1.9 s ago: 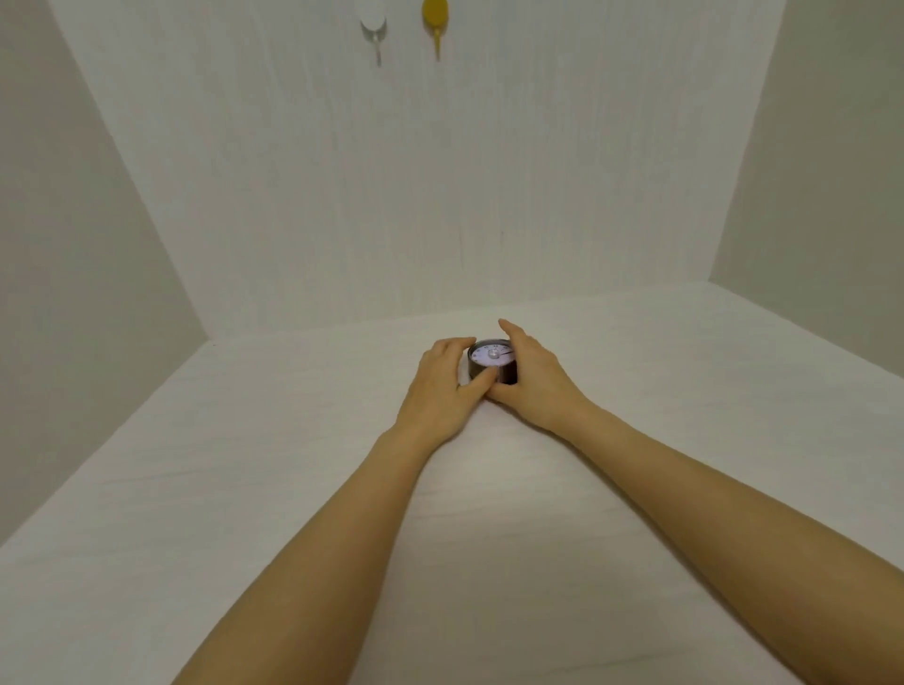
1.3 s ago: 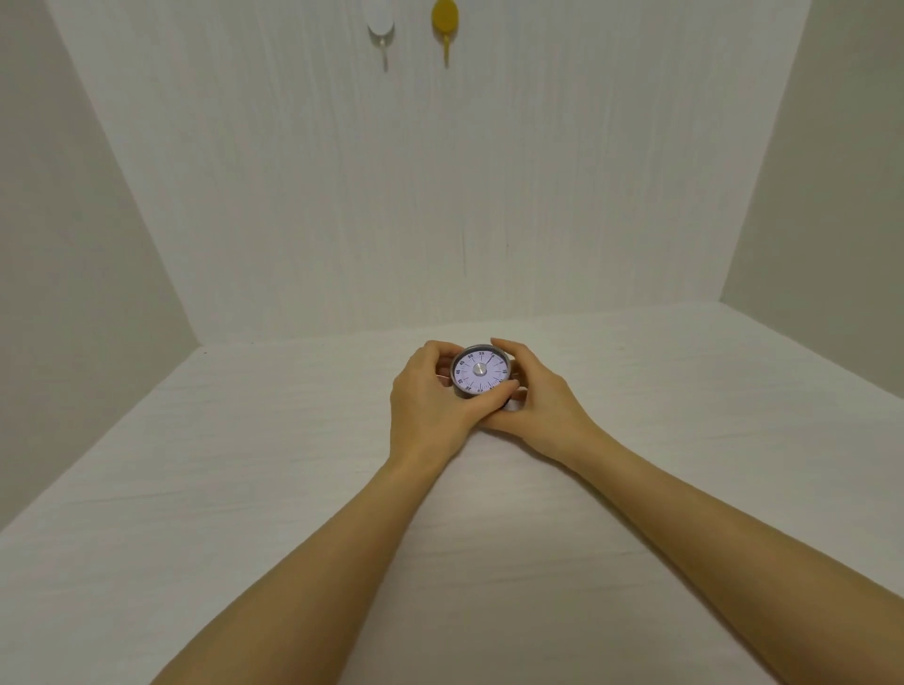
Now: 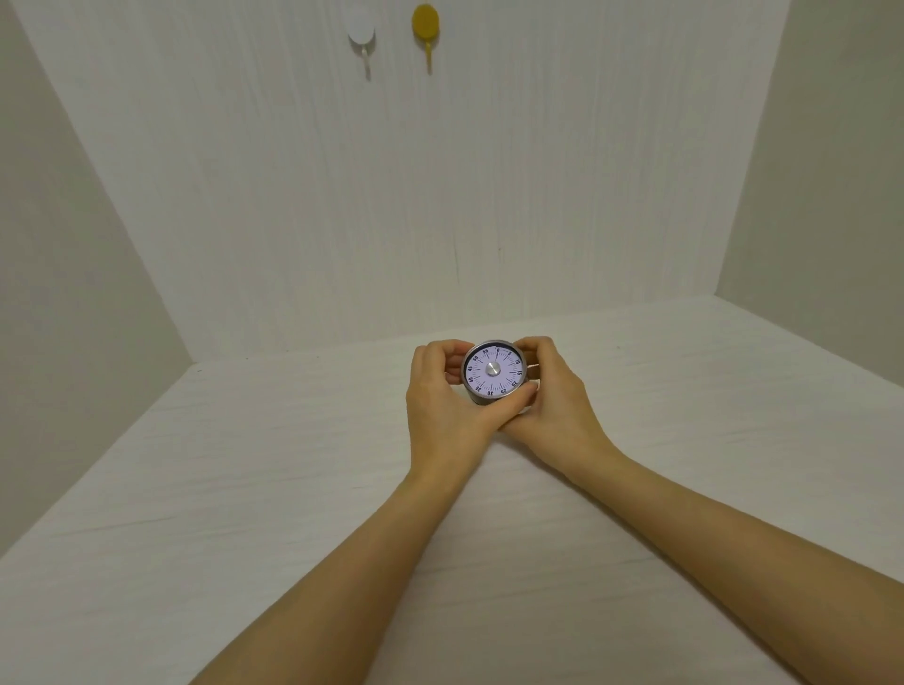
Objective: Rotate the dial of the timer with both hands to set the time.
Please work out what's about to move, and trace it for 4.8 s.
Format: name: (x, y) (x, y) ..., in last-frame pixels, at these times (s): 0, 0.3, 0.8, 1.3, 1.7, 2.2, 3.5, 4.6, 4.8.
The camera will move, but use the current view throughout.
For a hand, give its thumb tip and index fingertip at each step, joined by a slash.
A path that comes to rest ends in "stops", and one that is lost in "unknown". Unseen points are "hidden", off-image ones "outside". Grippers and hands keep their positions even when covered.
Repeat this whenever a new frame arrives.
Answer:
round mechanical kitchen timer: (494, 371) (495, 369) (495, 373) (504, 375) (503, 373) (502, 372) (493, 378) (515, 379) (509, 376)
left hand: (533, 387)/(473, 349) (530, 387)/(478, 344) (521, 392)/(486, 340) (539, 397)/(494, 347) (540, 392)/(485, 353) (538, 392)/(485, 352) (536, 388)/(471, 361) (548, 399)/(498, 354) (545, 395)/(490, 356)
right hand: (476, 409)/(504, 354) (481, 405)/(501, 361) (489, 412)/(485, 353) (491, 415)/(520, 375) (490, 411)/(526, 371) (491, 411)/(521, 371) (482, 425)/(504, 372) (494, 423)/(503, 362) (494, 413)/(512, 370)

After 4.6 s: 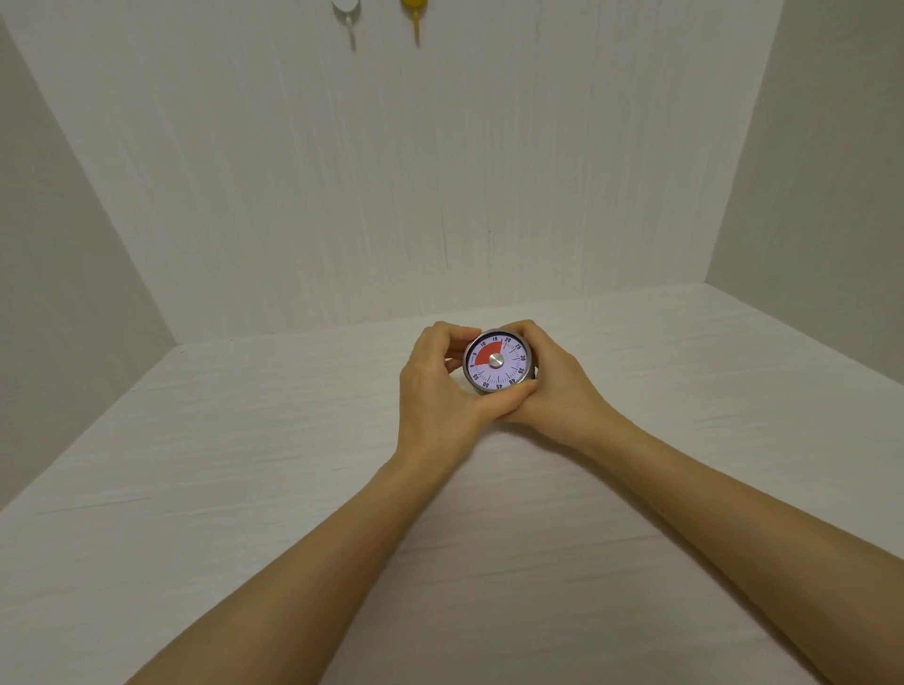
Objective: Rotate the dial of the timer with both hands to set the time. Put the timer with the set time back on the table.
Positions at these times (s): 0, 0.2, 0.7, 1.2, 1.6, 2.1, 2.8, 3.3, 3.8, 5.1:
round mechanical kitchen timer: (499, 362) (492, 359) (505, 362) (502, 365) (500, 360) (500, 365) (485, 361) (494, 368) (493, 369) (468, 376)
left hand: (531, 382)/(482, 336) (528, 378)/(474, 339) (532, 394)/(496, 320) (535, 389)/(489, 318) (528, 384)/(482, 313) (531, 388)/(483, 319) (512, 381)/(466, 316) (527, 392)/(484, 319) (525, 390)/(485, 320) (489, 379)/(439, 319)
right hand: (477, 405)/(488, 345) (477, 396)/(497, 353) (504, 409)/(489, 354) (484, 405)/(484, 345) (491, 399)/(499, 353) (493, 408)/(497, 358) (510, 405)/(470, 376) (493, 370)/(477, 370) (487, 365)/(488, 350) (495, 362)/(493, 350)

